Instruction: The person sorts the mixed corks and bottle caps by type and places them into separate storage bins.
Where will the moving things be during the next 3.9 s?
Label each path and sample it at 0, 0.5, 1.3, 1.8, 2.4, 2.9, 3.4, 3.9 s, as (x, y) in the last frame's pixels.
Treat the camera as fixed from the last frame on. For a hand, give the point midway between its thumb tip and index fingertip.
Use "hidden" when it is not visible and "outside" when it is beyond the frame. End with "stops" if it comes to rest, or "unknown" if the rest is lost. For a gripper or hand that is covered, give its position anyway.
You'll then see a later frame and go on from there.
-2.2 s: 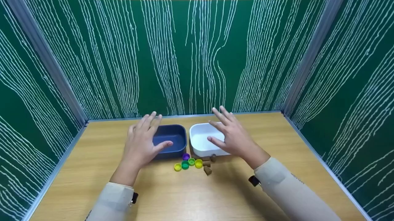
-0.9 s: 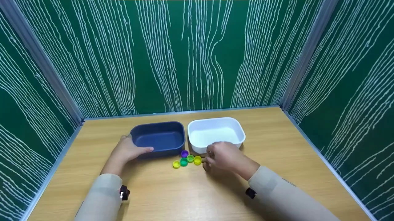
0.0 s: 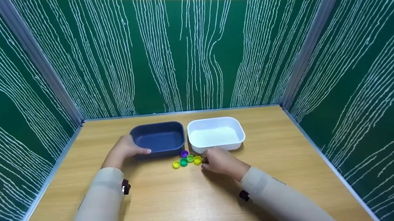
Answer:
brown cork: hidden hidden hidden (206, 153) (213, 138) (219, 127) (221, 122) hidden
right hand: (211, 165) (213, 165) (211, 164) (212, 156) (219, 140) (226, 126) (228, 121) (233, 120)

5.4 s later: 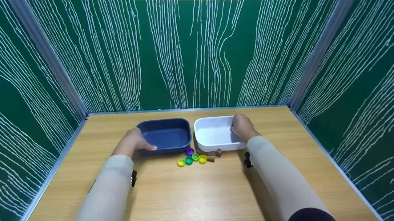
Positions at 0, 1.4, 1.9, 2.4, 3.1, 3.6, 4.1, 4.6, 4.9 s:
right hand: (240, 126) (223, 131) (216, 145) (214, 155) stops

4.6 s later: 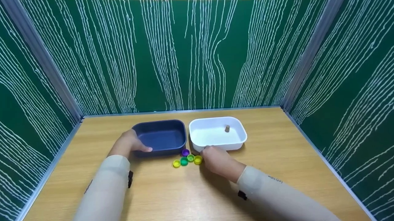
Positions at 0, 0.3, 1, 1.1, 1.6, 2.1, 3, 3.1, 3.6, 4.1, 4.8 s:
brown cork: hidden hidden (208, 140) (210, 138) (217, 130) (222, 126) (231, 122) (230, 122) (229, 126) hidden hidden
right hand: (212, 158) (211, 156) (213, 140) (215, 137) (221, 129) (227, 126) (235, 124) (235, 125) (235, 129) (236, 131) (235, 132)

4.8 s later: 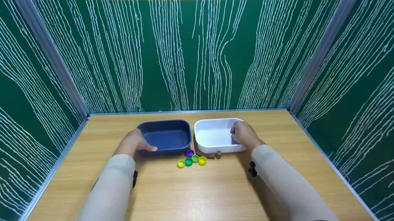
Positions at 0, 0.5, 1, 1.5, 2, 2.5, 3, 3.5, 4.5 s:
right hand: (241, 133) (241, 129) (239, 128) (233, 133) (227, 145) (225, 153) stops

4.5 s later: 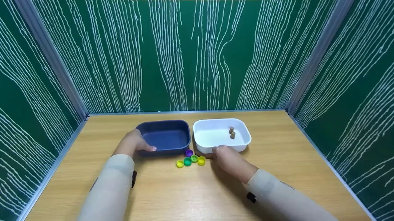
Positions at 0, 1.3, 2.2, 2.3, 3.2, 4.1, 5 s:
brown cork: hidden (219, 140) (228, 123) (228, 123) (225, 129) hidden hidden
right hand: (224, 155) (224, 141) (233, 123) (233, 122) (231, 128) (232, 129) (225, 129)

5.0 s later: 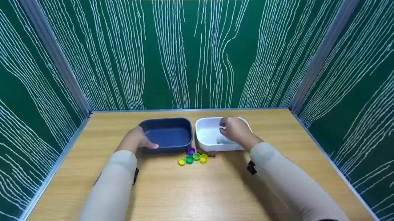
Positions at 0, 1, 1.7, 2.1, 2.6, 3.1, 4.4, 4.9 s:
right hand: (227, 127) (220, 147) (217, 158) (218, 160) (216, 158) (219, 157) (218, 159) (216, 153)

